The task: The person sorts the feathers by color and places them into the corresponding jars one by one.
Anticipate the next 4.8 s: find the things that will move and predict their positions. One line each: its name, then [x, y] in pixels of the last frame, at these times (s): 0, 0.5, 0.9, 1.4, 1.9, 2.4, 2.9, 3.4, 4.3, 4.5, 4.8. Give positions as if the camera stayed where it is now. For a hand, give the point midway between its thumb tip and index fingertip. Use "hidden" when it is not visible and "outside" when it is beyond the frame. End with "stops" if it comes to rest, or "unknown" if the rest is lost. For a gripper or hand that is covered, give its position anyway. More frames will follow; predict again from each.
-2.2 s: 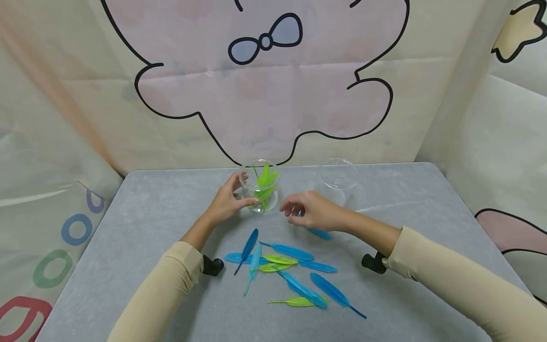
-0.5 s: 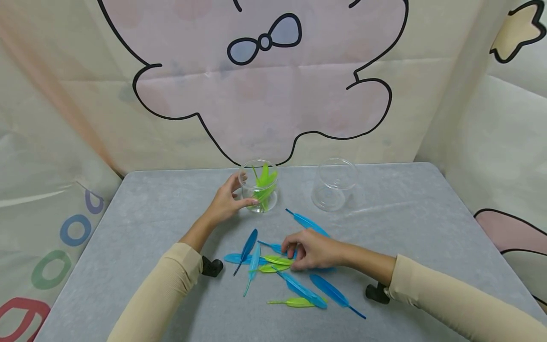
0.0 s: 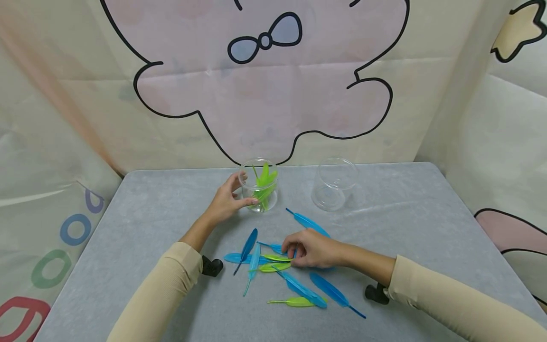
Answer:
green feather: [276, 257] [279, 252] [278, 247] [276, 228] [277, 200] [279, 178] [276, 166] [268, 175] [265, 180] stops
right hand: [290, 261] [290, 256] [291, 249] [288, 227] [289, 197] [293, 172] [289, 161] [278, 168] [266, 171] [268, 172] [273, 188]

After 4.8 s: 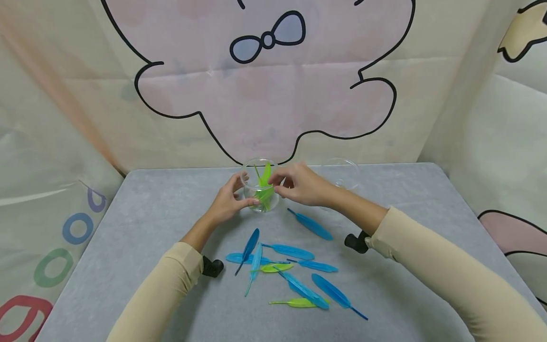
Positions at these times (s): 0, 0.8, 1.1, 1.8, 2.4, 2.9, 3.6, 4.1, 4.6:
green feather: [299, 303] [299, 303] [299, 303] [299, 303] [299, 303] [298, 301] [297, 298] [298, 292] [294, 263]
right hand: [275, 188] [287, 254] [290, 276] [299, 305] [299, 308] [298, 307] [295, 301] [291, 287] [289, 254]

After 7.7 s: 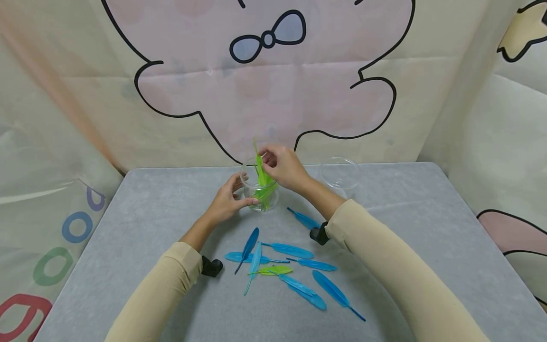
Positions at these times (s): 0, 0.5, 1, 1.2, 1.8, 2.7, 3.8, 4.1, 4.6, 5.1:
green feather: [273, 271] [273, 271] [273, 271] [273, 271] [273, 271] [274, 273] [273, 274] [274, 268] [277, 242] [277, 218]
right hand: [262, 161] [260, 167] [268, 163] [274, 168] [278, 221] [286, 270] [285, 266] [285, 258] [286, 233] [287, 209]

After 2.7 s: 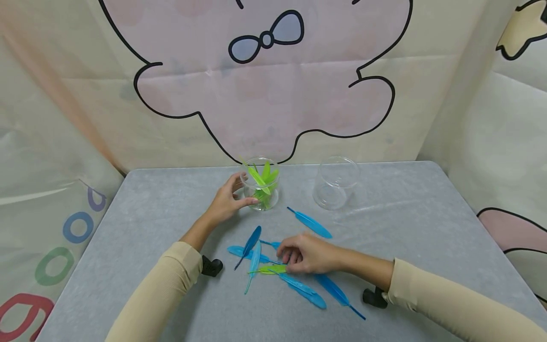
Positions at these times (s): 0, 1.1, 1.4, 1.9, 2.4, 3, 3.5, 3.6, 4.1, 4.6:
green feather: [273, 270] [271, 271] [272, 265] [275, 240] [276, 217] [278, 182] [278, 162] [278, 161] [275, 168] [268, 173]
right hand: [285, 267] [283, 264] [284, 255] [285, 231] [285, 208] [289, 172] [291, 149] [291, 149] [284, 155] [273, 163]

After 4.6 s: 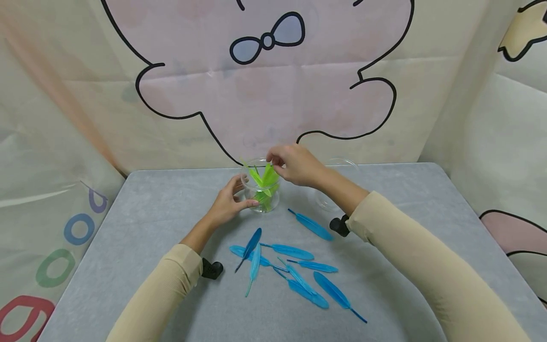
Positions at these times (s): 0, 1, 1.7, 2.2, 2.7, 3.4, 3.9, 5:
left hand: [255, 188] [255, 189] [255, 188] [255, 188] [250, 188] [242, 195] [251, 208] [260, 231]
right hand: [273, 165] [270, 168] [318, 147] [347, 152] [352, 168] [347, 180] stops

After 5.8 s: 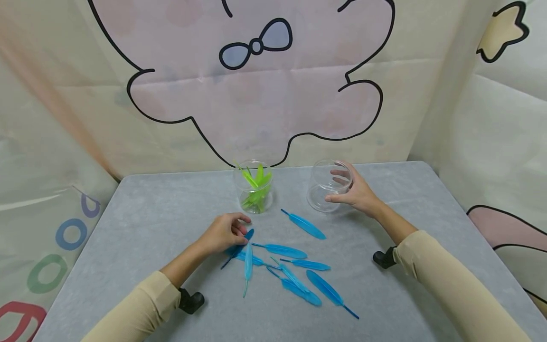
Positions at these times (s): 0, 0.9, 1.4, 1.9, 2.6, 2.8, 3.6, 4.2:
dark blue feather: [241, 244] [243, 242] [256, 231] [277, 216] [297, 185] [299, 177] [318, 155] [322, 162]
left hand: [252, 233] [254, 229] [267, 220] [286, 205] [300, 172] [303, 163] [318, 141] [325, 149]

